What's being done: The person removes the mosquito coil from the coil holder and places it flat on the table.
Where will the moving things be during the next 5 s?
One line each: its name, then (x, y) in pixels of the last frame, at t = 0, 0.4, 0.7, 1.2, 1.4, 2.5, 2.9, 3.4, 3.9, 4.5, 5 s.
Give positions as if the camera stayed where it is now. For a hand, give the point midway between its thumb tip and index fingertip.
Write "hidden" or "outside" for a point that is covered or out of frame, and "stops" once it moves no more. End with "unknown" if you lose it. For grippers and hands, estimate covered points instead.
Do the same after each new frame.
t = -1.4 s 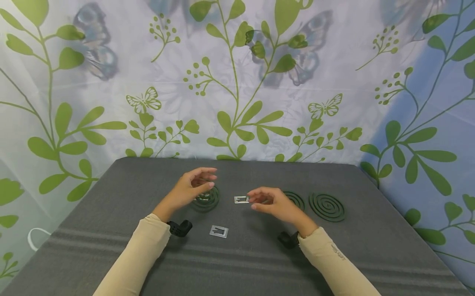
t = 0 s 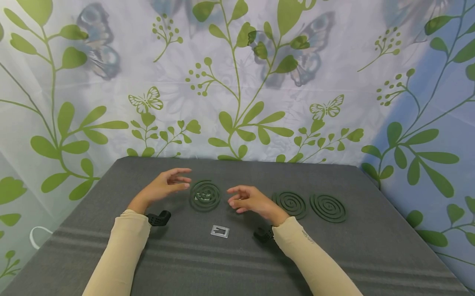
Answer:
green spiral mosquito coil: (205, 196) (205, 196) (205, 196) (205, 196) (205, 196) (206, 194) (207, 191) (208, 186) (213, 184) (224, 186) (234, 189)
left hand: (193, 178) (190, 181) (190, 184) (194, 191) (196, 192) (198, 191) (198, 188) (199, 185) (204, 183) (214, 185) (224, 189)
right hand: (232, 199) (228, 195) (226, 194) (224, 194) (223, 195) (220, 194) (221, 192) (223, 187) (230, 185) (240, 189) (251, 192)

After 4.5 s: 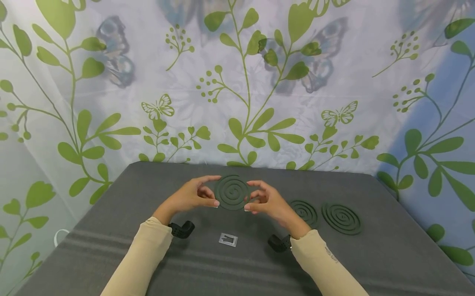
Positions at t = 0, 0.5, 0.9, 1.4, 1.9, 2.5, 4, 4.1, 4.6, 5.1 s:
green spiral mosquito coil: (232, 192) (243, 196) (251, 200) (260, 207) (271, 216) (283, 225) (307, 247) (308, 249) (312, 254) (313, 257)
left hand: (222, 191) (233, 196) (240, 200) (250, 205) (261, 214) (273, 223) (295, 246) (296, 248) (298, 255) (300, 257)
right hand: (249, 195) (260, 199) (270, 202) (279, 206) (288, 214) (300, 223) (323, 241) (324, 242) (326, 246) (328, 249)

